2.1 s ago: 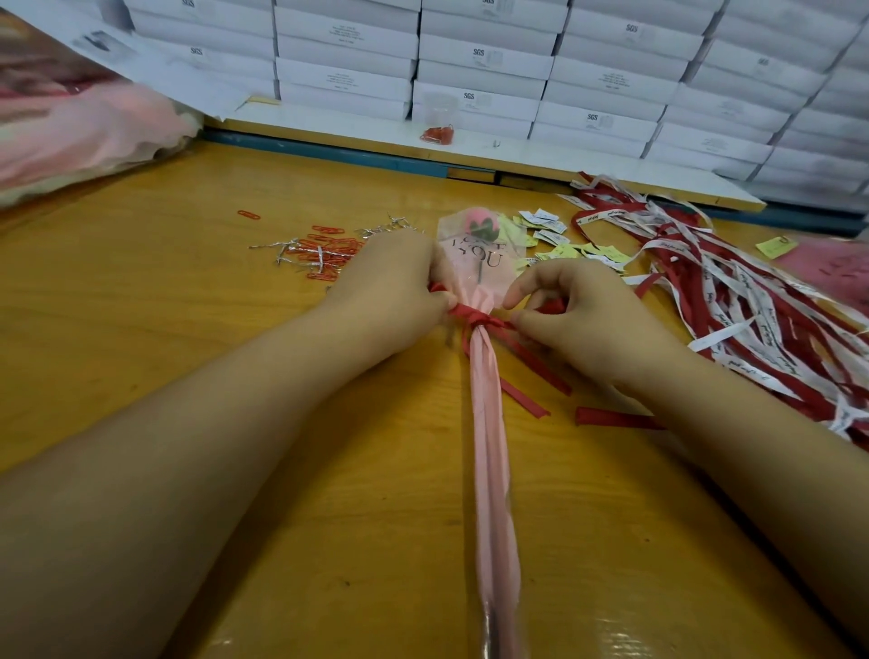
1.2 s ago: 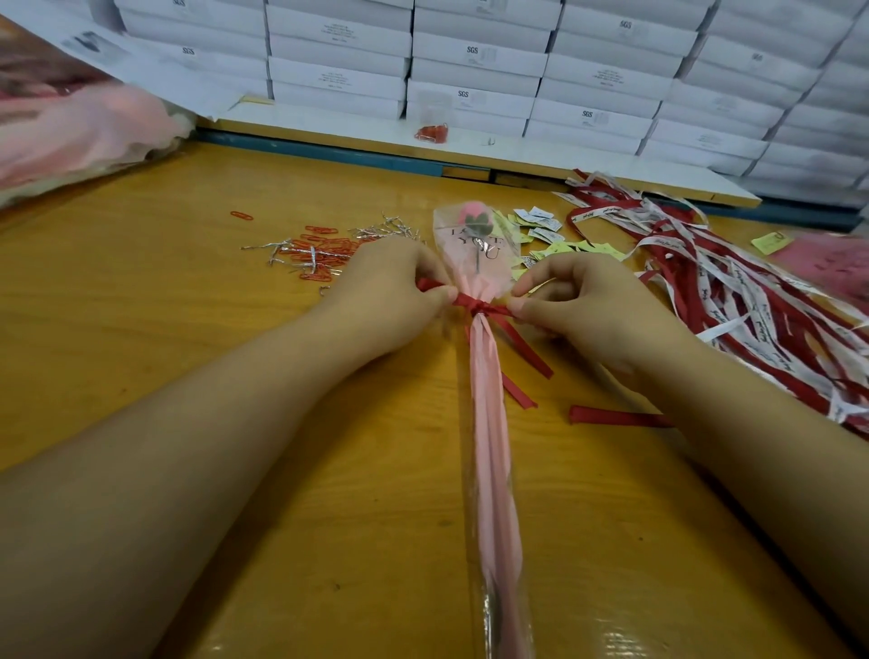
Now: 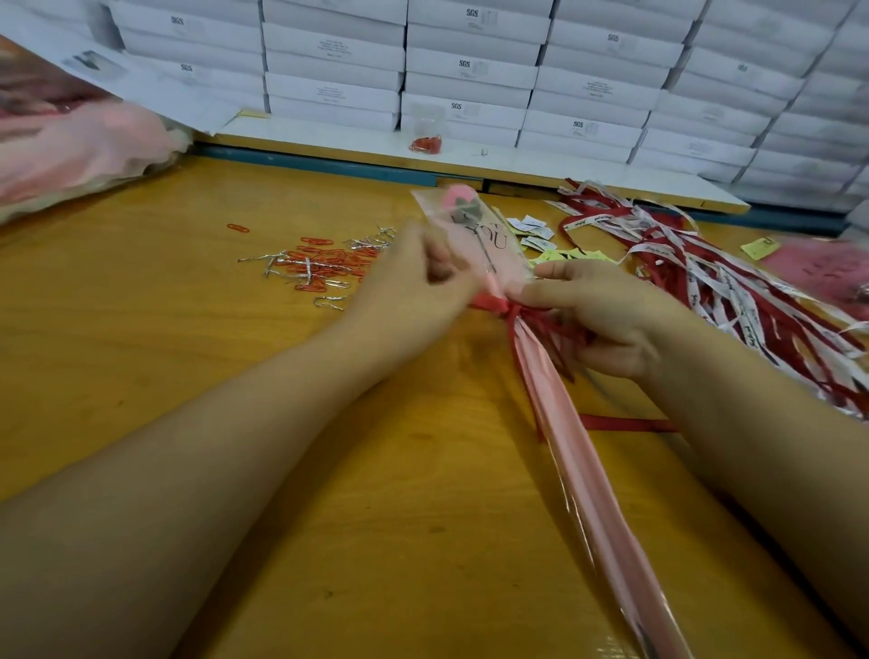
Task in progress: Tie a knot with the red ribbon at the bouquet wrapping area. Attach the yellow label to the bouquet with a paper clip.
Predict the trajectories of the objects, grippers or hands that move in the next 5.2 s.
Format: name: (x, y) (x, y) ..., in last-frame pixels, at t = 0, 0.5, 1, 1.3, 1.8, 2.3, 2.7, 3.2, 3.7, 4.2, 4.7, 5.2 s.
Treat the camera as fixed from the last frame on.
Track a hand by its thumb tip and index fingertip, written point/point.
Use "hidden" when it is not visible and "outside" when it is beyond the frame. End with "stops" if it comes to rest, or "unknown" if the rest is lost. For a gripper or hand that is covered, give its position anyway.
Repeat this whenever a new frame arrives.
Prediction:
pink wrapped rose bouquet with bright pink bud: (530, 347) (516, 366) (574, 454) (571, 459) (576, 461) (575, 461) (559, 446) (576, 436) (570, 441) (565, 437) (578, 452) (585, 458)
red ribbon bow: (513, 310) (550, 404) (628, 583) (627, 589) (644, 572) (648, 576) (624, 545) (649, 548) (643, 553) (638, 543) (661, 573) (665, 577)
yellow handwritten label: hidden hidden hidden hidden hidden hidden (489, 236) (464, 242) (460, 257) (464, 264) (477, 291) (478, 286)
left hand: (481, 267)/(459, 255) (400, 246)/(409, 244) (470, 286)/(480, 294) (452, 297)/(467, 287) (453, 302)/(463, 299) (450, 299)/(462, 300) (436, 291)/(430, 272) (441, 265)/(463, 259) (448, 253)/(460, 277) (450, 268)/(454, 276) (457, 271)/(463, 286) (459, 269)/(478, 255)
right hand: (498, 296)/(499, 282) (513, 341)/(504, 347) (526, 299)/(488, 305) (517, 309)/(495, 316) (577, 265)/(577, 268) (520, 280)/(547, 281) (495, 246)/(476, 218) (476, 236)/(480, 229) (460, 253)/(458, 254) (475, 266)/(483, 266) (465, 266)/(471, 279) (474, 272)/(478, 276)

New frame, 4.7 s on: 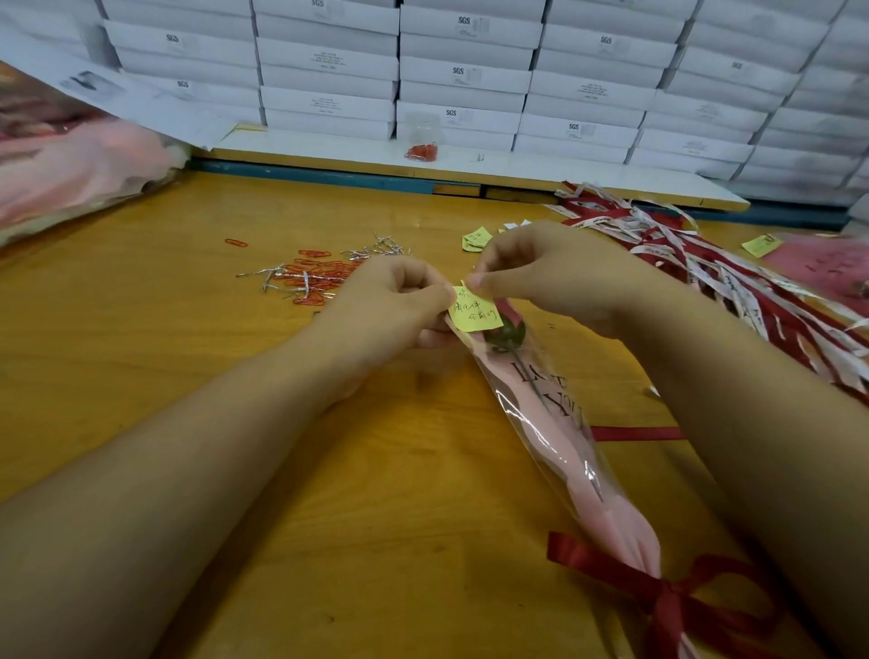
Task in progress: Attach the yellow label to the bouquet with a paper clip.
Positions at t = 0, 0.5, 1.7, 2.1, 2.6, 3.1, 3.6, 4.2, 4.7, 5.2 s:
pink wrapped rose bouquet with bright pink bud: (581, 469) (588, 475) (585, 480) (583, 485) (590, 492) (582, 488) (582, 490) (585, 478) (593, 489) (597, 496)
red ribbon bow: (669, 594) (674, 597) (670, 596) (666, 605) (675, 613) (662, 612) (658, 613) (661, 590) (675, 606) (684, 613)
yellow handwritten label: (474, 308) (475, 303) (466, 320) (460, 332) (462, 341) (460, 336) (459, 337) (463, 317) (469, 325) (473, 327)
red paper clip: hidden hidden hidden hidden hidden hidden (409, 232) (464, 274) (465, 290) (465, 291)
left hand: (453, 289)/(460, 304) (455, 287)/(473, 273) (448, 310)/(456, 317) (445, 322)/(451, 330) (447, 329)/(452, 337) (442, 327)/(447, 333) (441, 325)/(448, 332) (447, 308)/(452, 308) (454, 313)/(462, 315) (459, 314)/(468, 322)
right hand: (461, 284)/(468, 296) (470, 289)/(475, 293) (455, 287)/(470, 312) (455, 263)/(455, 274) (387, 268)/(380, 266) (404, 267)/(407, 268) (410, 237)/(420, 245) (465, 271)/(465, 263) (458, 274)/(454, 277) (464, 275)/(456, 277)

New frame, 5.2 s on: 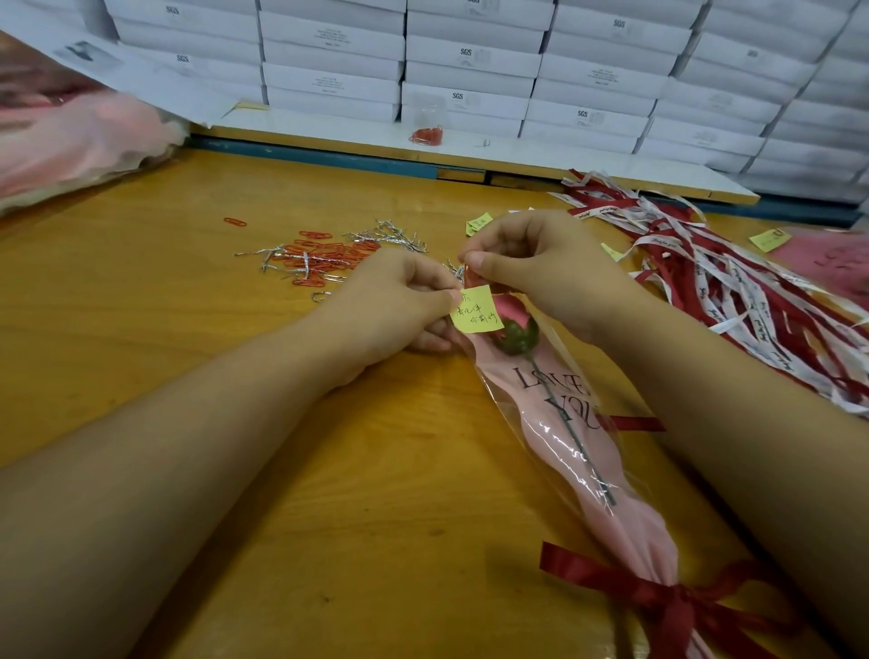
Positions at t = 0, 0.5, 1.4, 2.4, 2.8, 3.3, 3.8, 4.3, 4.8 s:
pink wrapped rose bouquet with bright pink bud: (597, 482) (594, 476) (594, 478) (585, 470) (584, 468) (585, 469) (593, 478) stops
red ribbon bow: (682, 599) (676, 594) (678, 599) (669, 582) (668, 581) (669, 580) (679, 597) stops
red paper clip: (468, 273) (466, 267) (465, 273) (455, 271) (475, 250) (475, 244) (466, 264) (466, 267) (460, 271)
left hand: (462, 296)/(471, 304) (456, 291)/(465, 294) (456, 289)/(463, 300) (452, 280)/(461, 295) (450, 282)/(459, 293) (451, 281)/(460, 292) (457, 283)/(467, 294) stops
right hand: (467, 256)/(459, 258) (466, 252)/(458, 252) (461, 259)/(458, 251) (458, 267)/(452, 264) (489, 238)/(474, 231) (473, 239)/(459, 225) (466, 242)/(459, 251) (468, 244)/(460, 256) (459, 248)/(462, 261)

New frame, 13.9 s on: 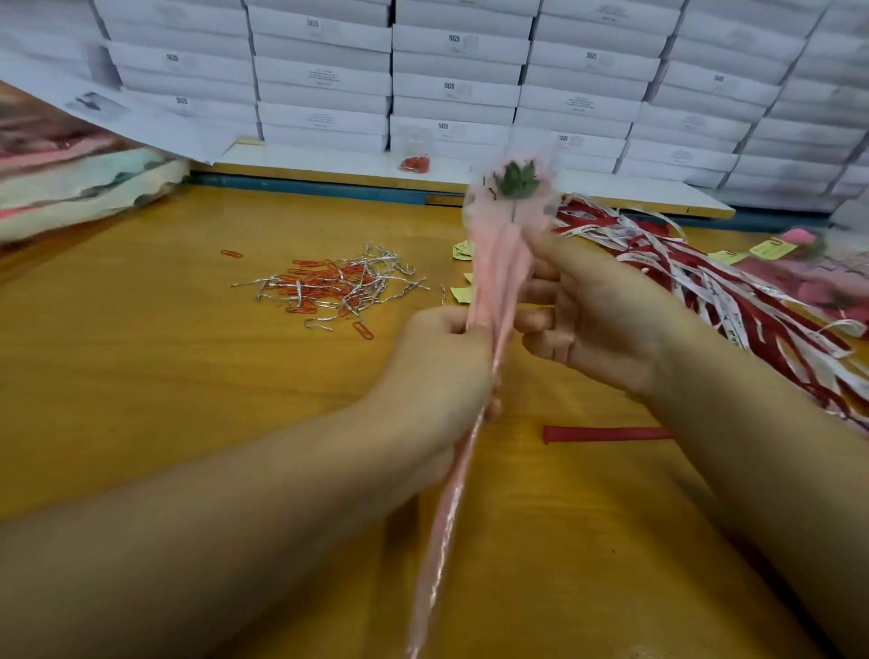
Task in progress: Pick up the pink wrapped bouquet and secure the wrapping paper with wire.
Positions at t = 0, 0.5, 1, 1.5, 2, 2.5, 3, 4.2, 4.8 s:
pink wrapped rose bouquet with pale pink bud: (485, 347) (506, 366) (490, 373) (481, 371) (478, 378) (480, 373) (488, 365) (502, 358) (494, 355)
left hand: (489, 320)/(515, 333) (482, 300)/(494, 313) (486, 342)/(489, 323) (489, 332)/(489, 340) (493, 358)/(512, 372) (484, 348)/(517, 357) (501, 350)/(509, 340) (490, 328)/(505, 333) (489, 319)/(504, 330)
right hand: (509, 240)/(495, 278) (491, 333)/(474, 332) (494, 358)/(491, 368) (490, 355)/(483, 351) (499, 354)/(496, 352) (483, 354)/(493, 358) (504, 339)/(489, 349) (493, 330)/(471, 334) (488, 318)/(479, 319)

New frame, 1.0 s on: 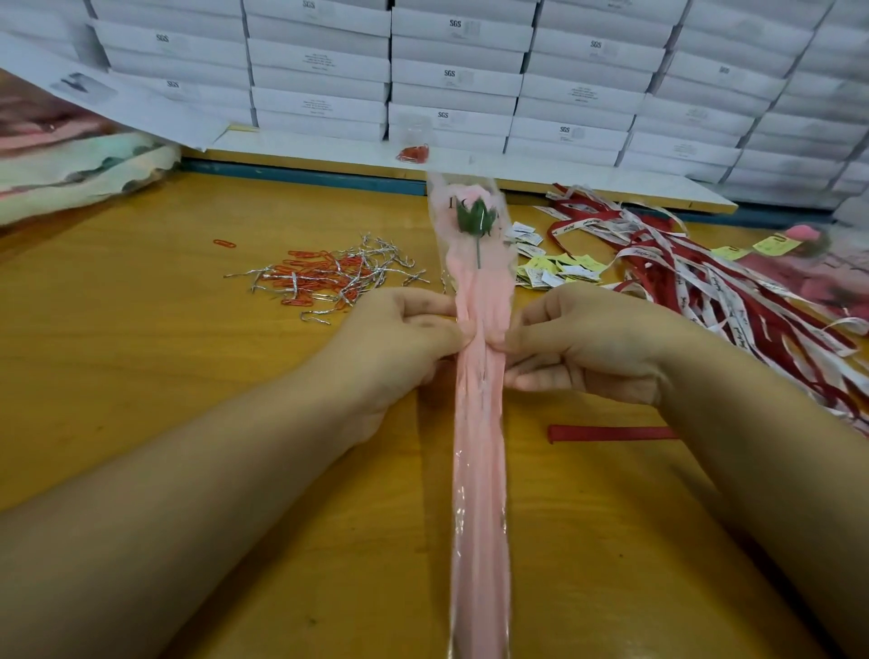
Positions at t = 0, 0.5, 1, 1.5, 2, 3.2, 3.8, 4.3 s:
pink wrapped rose bouquet with pale pink bud: (481, 367) (471, 364) (468, 372) (470, 367) (479, 358) (493, 351) (484, 348) (484, 361)
left hand: (477, 334)/(480, 314) (480, 324)/(480, 332) (484, 351)/(503, 366) (475, 341)/(508, 350) (492, 343)/(500, 333) (481, 320)/(496, 325) (480, 311)/(496, 322) (362, 267)/(353, 281)
right hand: (484, 351)/(482, 362) (481, 348)/(473, 343) (490, 347)/(487, 345) (474, 347)/(484, 351) (495, 331)/(480, 342) (484, 322)/(461, 325) (479, 309)/(469, 310) (478, 335)/(480, 342)

